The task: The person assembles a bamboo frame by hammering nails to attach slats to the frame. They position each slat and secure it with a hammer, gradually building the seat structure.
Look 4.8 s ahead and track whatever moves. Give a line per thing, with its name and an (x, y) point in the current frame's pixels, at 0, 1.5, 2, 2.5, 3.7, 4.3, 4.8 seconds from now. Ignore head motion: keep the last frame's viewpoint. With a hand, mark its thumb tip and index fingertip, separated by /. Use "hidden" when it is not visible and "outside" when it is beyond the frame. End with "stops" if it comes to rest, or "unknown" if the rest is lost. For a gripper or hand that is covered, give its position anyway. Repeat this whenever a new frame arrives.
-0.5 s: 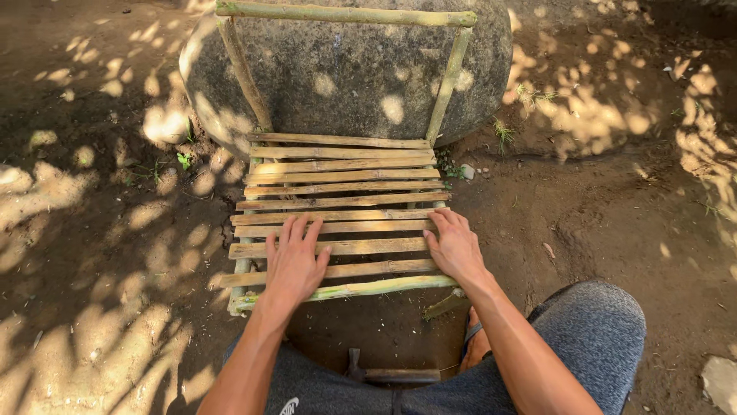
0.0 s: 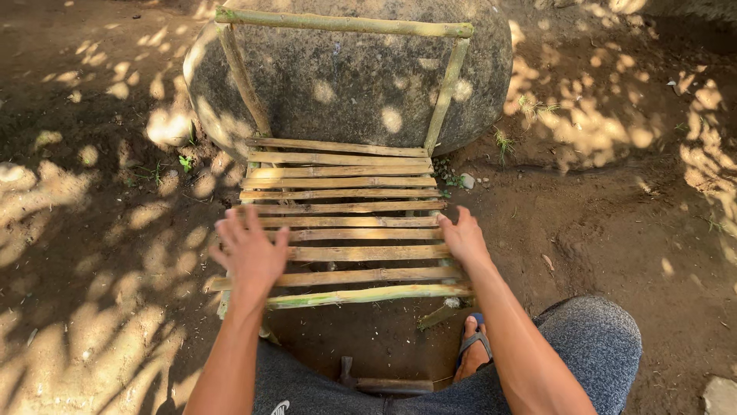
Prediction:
left hand: (288, 231)/(250, 207) (320, 245)/(303, 217) (329, 245)/(324, 222) (355, 227)/(352, 206) (338, 214)/(325, 192) unknown
right hand: (441, 216)/(460, 206) (390, 238)/(396, 221) (405, 236)/(406, 219) (438, 211)/(444, 205) (405, 210)/(420, 185) (387, 228)/(403, 200) (384, 234)/(397, 210)

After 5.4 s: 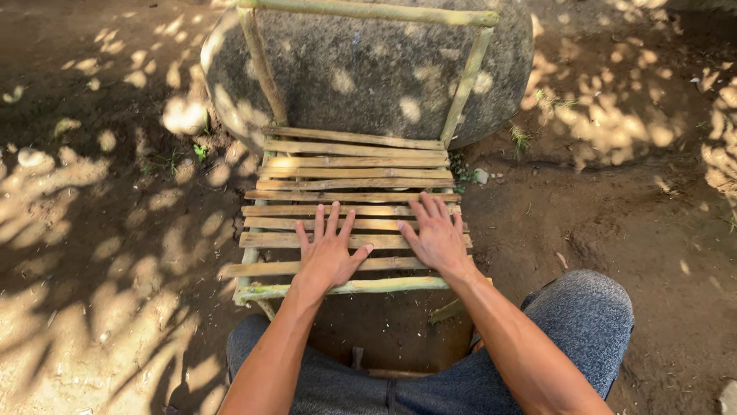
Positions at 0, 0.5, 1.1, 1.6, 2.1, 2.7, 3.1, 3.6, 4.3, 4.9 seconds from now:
right hand: (400, 224)/(414, 200) (428, 217)/(444, 209) (392, 233)/(393, 214) (419, 220)/(438, 203) (427, 221)/(454, 209) (428, 221)/(455, 210) (429, 221)/(455, 210) (401, 220)/(415, 190) (412, 208)/(431, 183) (419, 201)/(439, 180)

